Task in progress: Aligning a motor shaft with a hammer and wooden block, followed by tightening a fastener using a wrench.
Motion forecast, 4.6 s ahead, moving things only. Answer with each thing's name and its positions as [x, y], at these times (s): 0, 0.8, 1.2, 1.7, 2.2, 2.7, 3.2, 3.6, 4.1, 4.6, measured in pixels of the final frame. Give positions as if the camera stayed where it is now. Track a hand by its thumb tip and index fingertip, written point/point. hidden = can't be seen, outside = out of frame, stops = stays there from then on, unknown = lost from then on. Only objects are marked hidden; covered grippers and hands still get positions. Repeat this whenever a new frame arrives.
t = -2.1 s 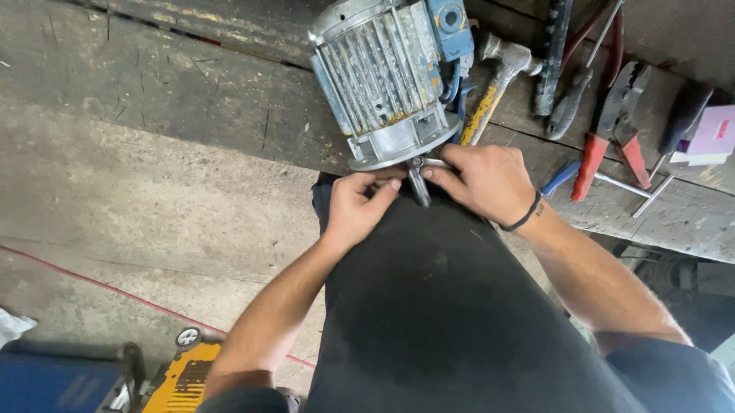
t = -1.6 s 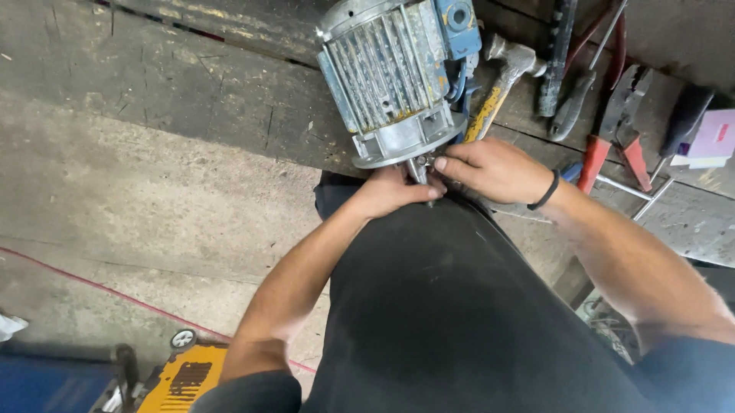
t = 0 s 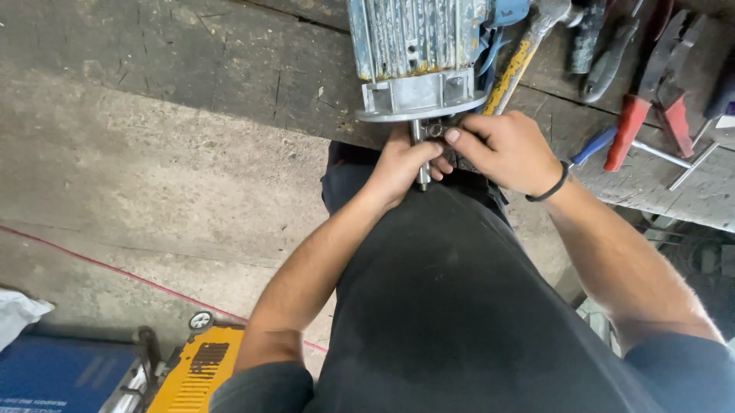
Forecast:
silver combination wrench: [444, 133] [436, 134] [439, 137] [532, 132] [557, 99] [567, 94] stops
grey and blue electric motor with shaft: [416, 41] [417, 42] [420, 46] [419, 42] [447, 26] [447, 26] [403, 2] [406, 4] outside [421, 3]
left hand: [443, 145]/[445, 134] [420, 142]/[433, 129] [422, 142]/[429, 125] [430, 156]/[425, 146] [372, 129]/[373, 124] outside outside outside outside outside
right hand: [450, 133]/[474, 153] [442, 133]/[460, 155] [447, 137]/[450, 159] [525, 141]/[533, 138] [551, 128]/[564, 99] [461, 208]/[458, 200] [375, 244]/[375, 238] [378, 232]/[377, 227] [476, 208]/[433, 147] [478, 205]/[430, 141]

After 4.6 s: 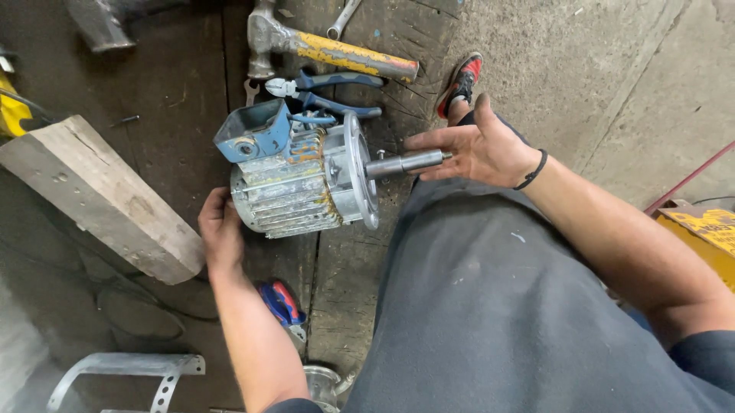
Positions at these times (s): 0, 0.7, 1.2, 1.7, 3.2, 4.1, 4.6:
left hand: [234, 197]/[241, 194] [226, 197]/[235, 209] [228, 199]/[236, 208] [236, 198]/[238, 194] [227, 188]/[239, 209] [228, 190]/[241, 207] [245, 200]/[234, 191]
right hand: [490, 93]/[410, 144] [481, 96]/[407, 144] [456, 113]/[429, 139] [500, 138]/[506, 131] [495, 138]/[499, 130] stops

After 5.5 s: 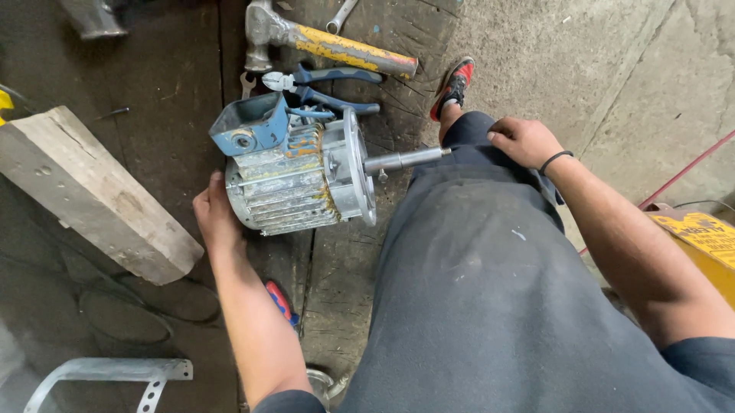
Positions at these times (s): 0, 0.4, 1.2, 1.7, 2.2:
left hand: [217, 175]/[234, 199] [226, 188]/[233, 190] [234, 189]/[233, 193] [225, 185]/[228, 191] [237, 195]/[214, 171]
right hand: [488, 137]/[491, 130] [486, 138]/[489, 130] [487, 137]/[490, 129] [486, 135]/[489, 127] [431, 165]/[426, 146]

